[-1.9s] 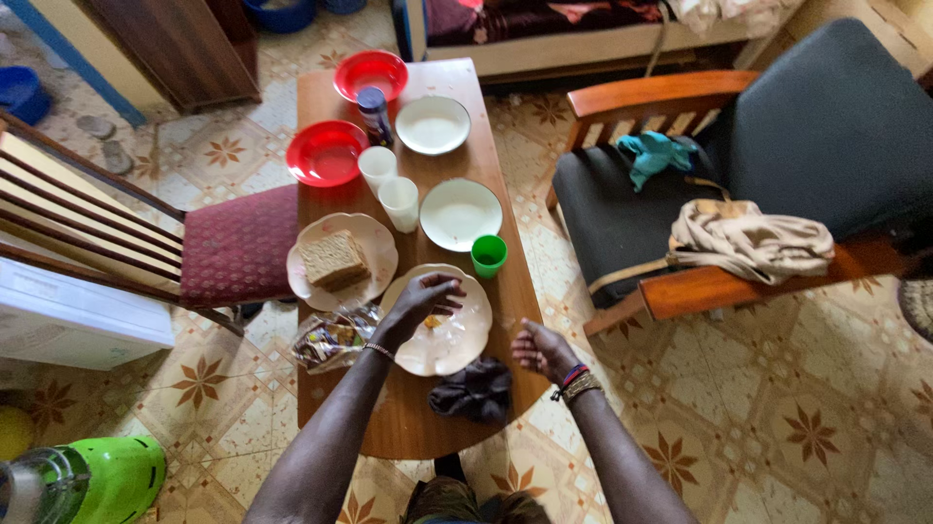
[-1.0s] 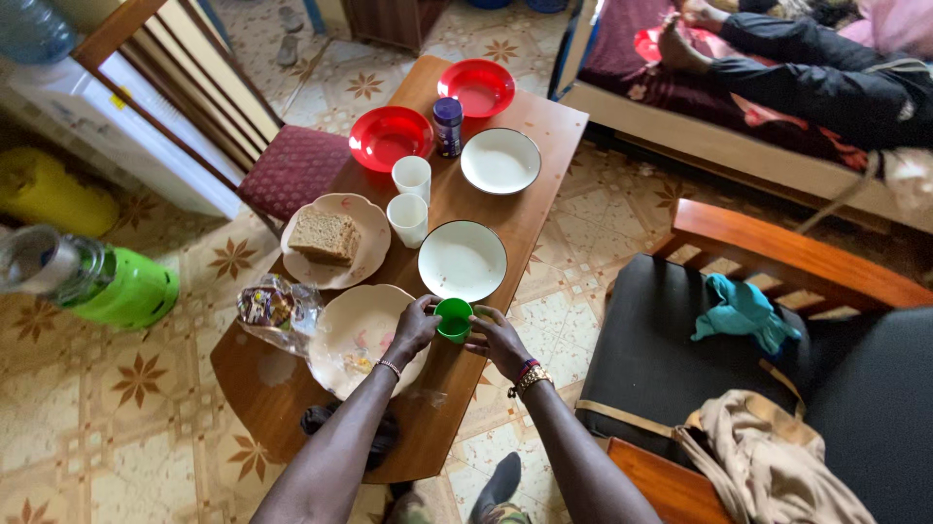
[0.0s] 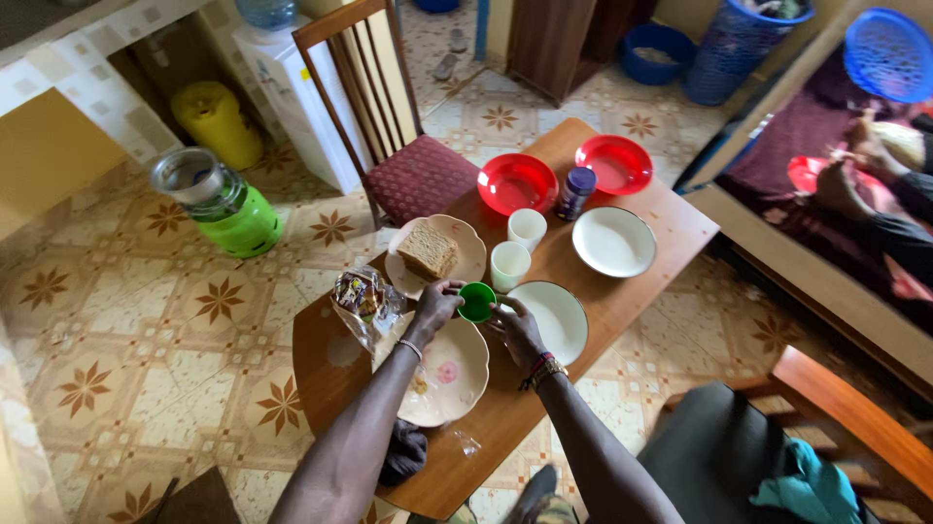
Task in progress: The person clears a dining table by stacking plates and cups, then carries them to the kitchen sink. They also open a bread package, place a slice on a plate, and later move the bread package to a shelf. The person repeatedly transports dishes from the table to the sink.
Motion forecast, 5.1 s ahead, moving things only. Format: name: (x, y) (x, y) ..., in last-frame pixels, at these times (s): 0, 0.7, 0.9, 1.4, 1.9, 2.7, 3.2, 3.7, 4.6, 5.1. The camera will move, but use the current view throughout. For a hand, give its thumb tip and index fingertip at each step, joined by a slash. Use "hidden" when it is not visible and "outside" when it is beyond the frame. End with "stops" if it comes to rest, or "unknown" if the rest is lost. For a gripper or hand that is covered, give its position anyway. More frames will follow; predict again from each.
white enamel bowl with dark rim: (548, 320) (548, 320) (548, 320) (541, 324) (566, 306) (609, 241) stops
left hand: (462, 300)/(466, 286) (461, 298)/(452, 293) (453, 293)/(446, 299) (510, 339)/(497, 339) (521, 319)/(516, 303) (566, 250)/(560, 238) (568, 250)/(561, 237) (563, 248)/(559, 238) (566, 249)/(557, 240) (564, 246)/(551, 241)
right hand: (494, 304)/(492, 297) (515, 296)/(507, 291) (542, 292)/(533, 293) (580, 317)/(577, 311) (610, 305)/(606, 296) (653, 242)/(644, 235) (652, 237)/(645, 229) stops

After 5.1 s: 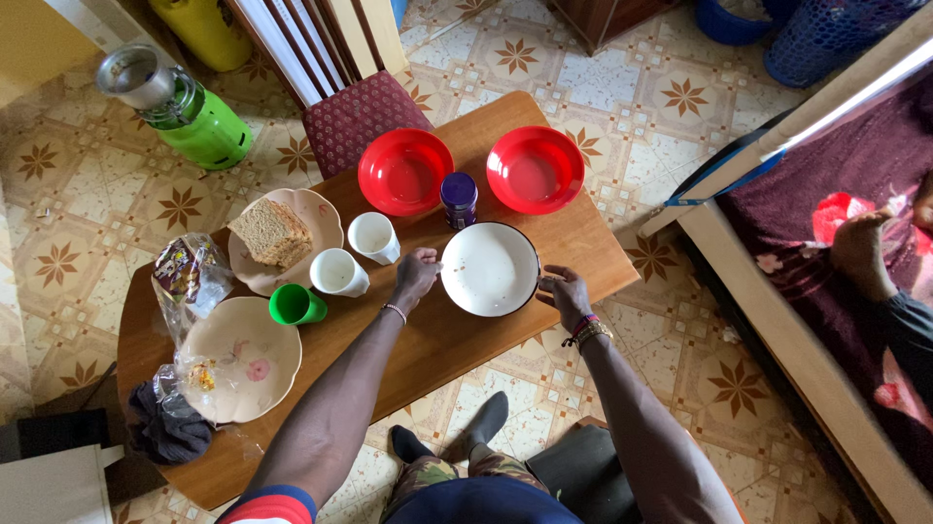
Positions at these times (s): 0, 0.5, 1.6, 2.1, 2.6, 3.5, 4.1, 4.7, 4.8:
white enamel bowl with dark rim: (490, 268) (493, 270) (565, 232) (554, 182) (550, 177) (550, 172) (553, 165) (556, 157) (558, 158)
white enamel bowl with dark rim: (490, 271) (493, 273) (567, 233) (563, 178) (561, 173) (560, 167) hidden hidden hidden
red plastic bowl: (535, 169) (535, 169) (535, 169) (535, 169) (535, 169) (535, 169) (553, 170) (548, 155) (548, 153)
left hand: (441, 264)/(434, 253) (454, 276)/(447, 260) (530, 238)/(524, 224) (531, 198)/(509, 186) (524, 189)/(519, 185) (523, 193)/(502, 183) (536, 194)/(517, 193) (537, 170)/(508, 174) (537, 166)/(508, 170)
right hand: (541, 278)/(545, 268) (533, 280)/(540, 264) (605, 233)/(614, 218) (594, 171)/(594, 160) (591, 168)/(584, 160) (597, 159)/(588, 153) (593, 150)/(587, 143) (591, 128)/(586, 128) (587, 125)/(582, 121)

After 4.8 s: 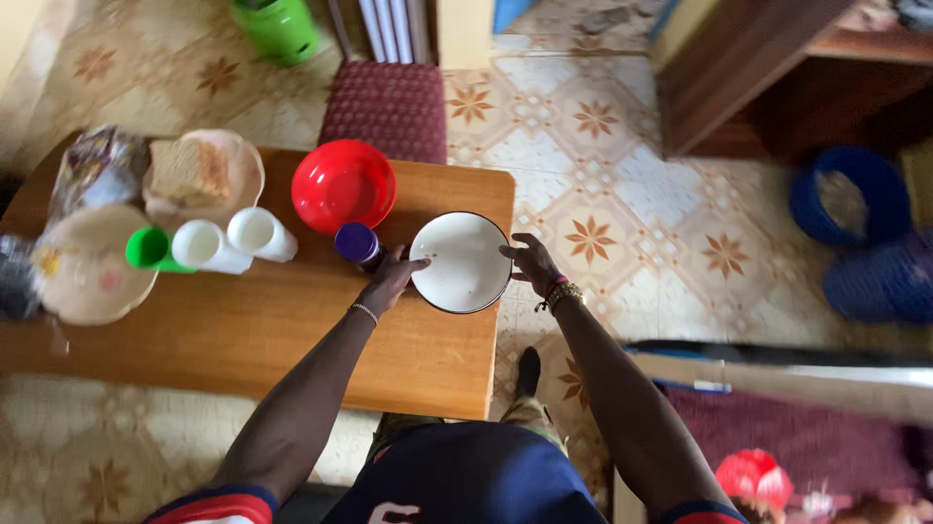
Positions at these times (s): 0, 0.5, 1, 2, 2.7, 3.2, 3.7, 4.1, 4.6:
white enamel bowl with dark rim: (461, 262) (463, 230) (469, 209) (469, 157) (374, 163) (355, 160) (333, 151) (350, 173) (350, 173)
red plastic bowl: (461, 249) (467, 235) (473, 213) (477, 161) (383, 167) (364, 164) (344, 158) (354, 171) (354, 171)
left hand: (429, 260)/(412, 244) (436, 239)/(430, 229) (438, 224)/(432, 220) (439, 166)/(436, 181) (353, 182)/(353, 198) (342, 181)/(350, 196) (324, 173)/(329, 189) (307, 176)/(309, 176) (267, 258)/(266, 257)
right hand: (501, 248)/(511, 238) (504, 228)/(503, 208) (507, 197)/(502, 177) (505, 135)/(494, 123) (396, 134)/(384, 129) (374, 135)/(368, 127) (356, 128)/(341, 122) (330, 110)/(324, 117) (321, 131)/(307, 135)

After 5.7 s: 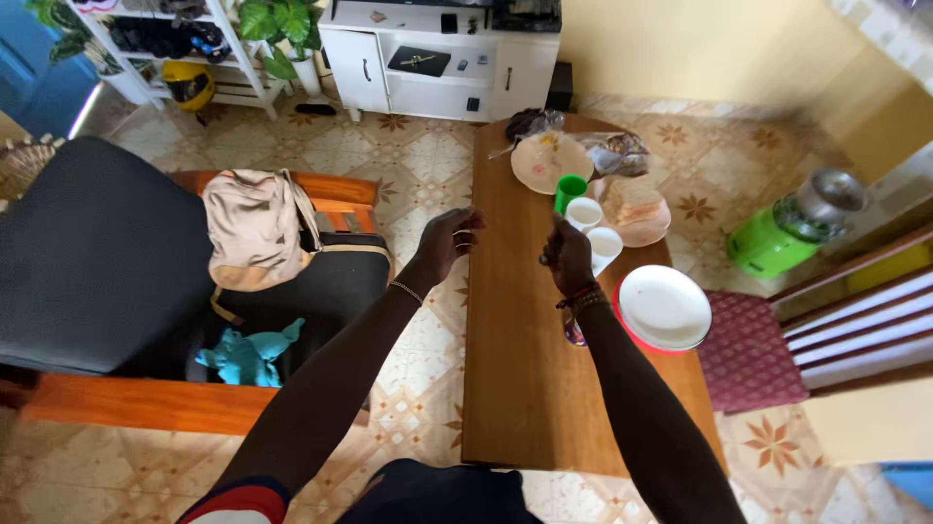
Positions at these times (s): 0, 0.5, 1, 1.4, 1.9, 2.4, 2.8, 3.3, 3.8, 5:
clear plastic bread bag: (617, 151) (617, 151) (617, 151) (617, 151) (617, 151) (617, 151) (617, 151) (617, 151) (633, 152) (604, 38)
left hand: (463, 212)/(474, 221) (470, 179)/(480, 191) (445, 129)/(449, 135) (419, 85)/(445, 106) (399, 52)/(448, 90) (475, 47)/(513, 85) (499, 23)/(522, 56) (537, 9)/(546, 37) (604, 5)/(603, 28) (622, 54)/(638, 54)
right hand: (553, 223)/(554, 236) (523, 227)/(518, 234) (514, 170)/(514, 172) (509, 150)/(504, 151) (522, 159)/(509, 162) (572, 165)/(558, 171) (569, 127)/(556, 139) (584, 161)/(582, 166) (639, 163)/(641, 168) (614, 46)/(635, 56)

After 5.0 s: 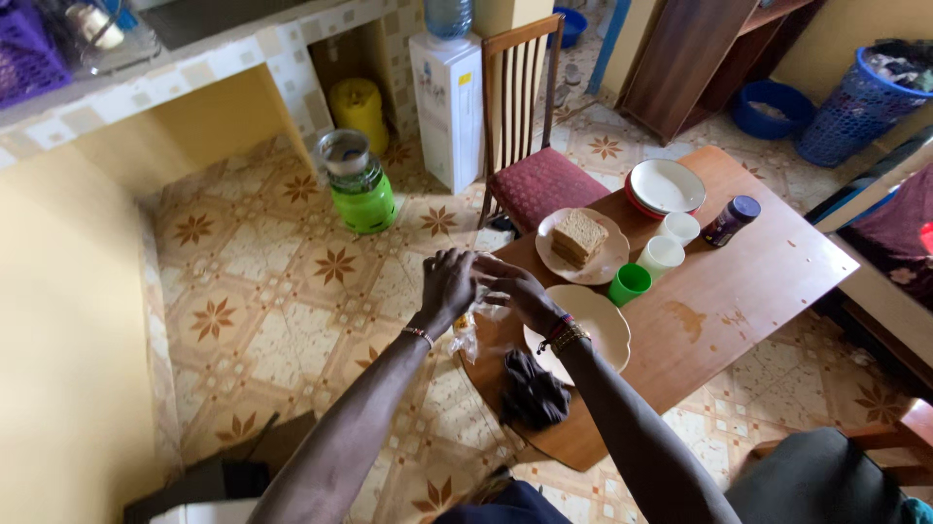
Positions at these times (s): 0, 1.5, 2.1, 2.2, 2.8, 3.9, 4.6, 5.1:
clear plastic bread bag: (474, 303) (488, 176) (505, 187) (506, 190) (531, 196) (510, 202) (534, 227) (542, 231)
left hand: (474, 277)/(473, 255) (485, 145)/(482, 141) (512, 202)/(509, 185) (514, 206)/(511, 197) (532, 210)/(533, 210) (529, 219)/(543, 229) (592, 198)/(600, 199) (573, 228)/(577, 220)
right hand: (489, 283)/(477, 258) (507, 194)/(510, 195) (524, 207)/(523, 209) (521, 202)/(522, 205) (544, 199)/(550, 207) (543, 209)/(552, 217) (550, 254)/(558, 263) (557, 261)/(563, 269)

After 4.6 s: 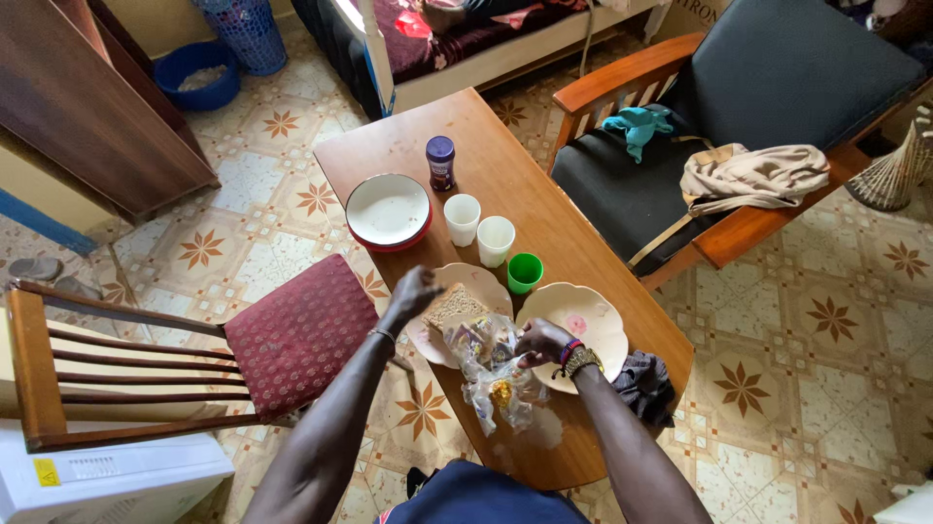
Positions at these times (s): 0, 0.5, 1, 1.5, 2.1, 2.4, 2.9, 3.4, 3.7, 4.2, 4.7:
clear plastic bread bag: (493, 367) (509, 359) (507, 354) (501, 368) (503, 362) (503, 353) (499, 339) (500, 348) (506, 339) (512, 357) (508, 340)
brown bread slices: (456, 307) (455, 309) (446, 276) (472, 327) (473, 316) (477, 317) (476, 325) (493, 335) (504, 327) (510, 333) (510, 344)
left hand: (449, 290)/(438, 279) (456, 315)/(437, 308) (437, 277)/(437, 268) (471, 335)/(455, 316) (472, 326)/(450, 316) (487, 335)/(465, 319) (491, 338)/(459, 321) (505, 350)/(502, 344) (526, 356)/(517, 354) (514, 356)/(526, 350) (460, 317)/(435, 301)
right hand: (514, 349)/(520, 341) (532, 343)/(538, 337) (522, 336)/(529, 327) (509, 320)/(512, 327) (497, 317)/(502, 325) (496, 313)/(496, 315) (491, 328)/(492, 329) (514, 331)/(520, 332) (518, 334)/(523, 333) (547, 324)/(548, 328) (542, 316)/(547, 323)

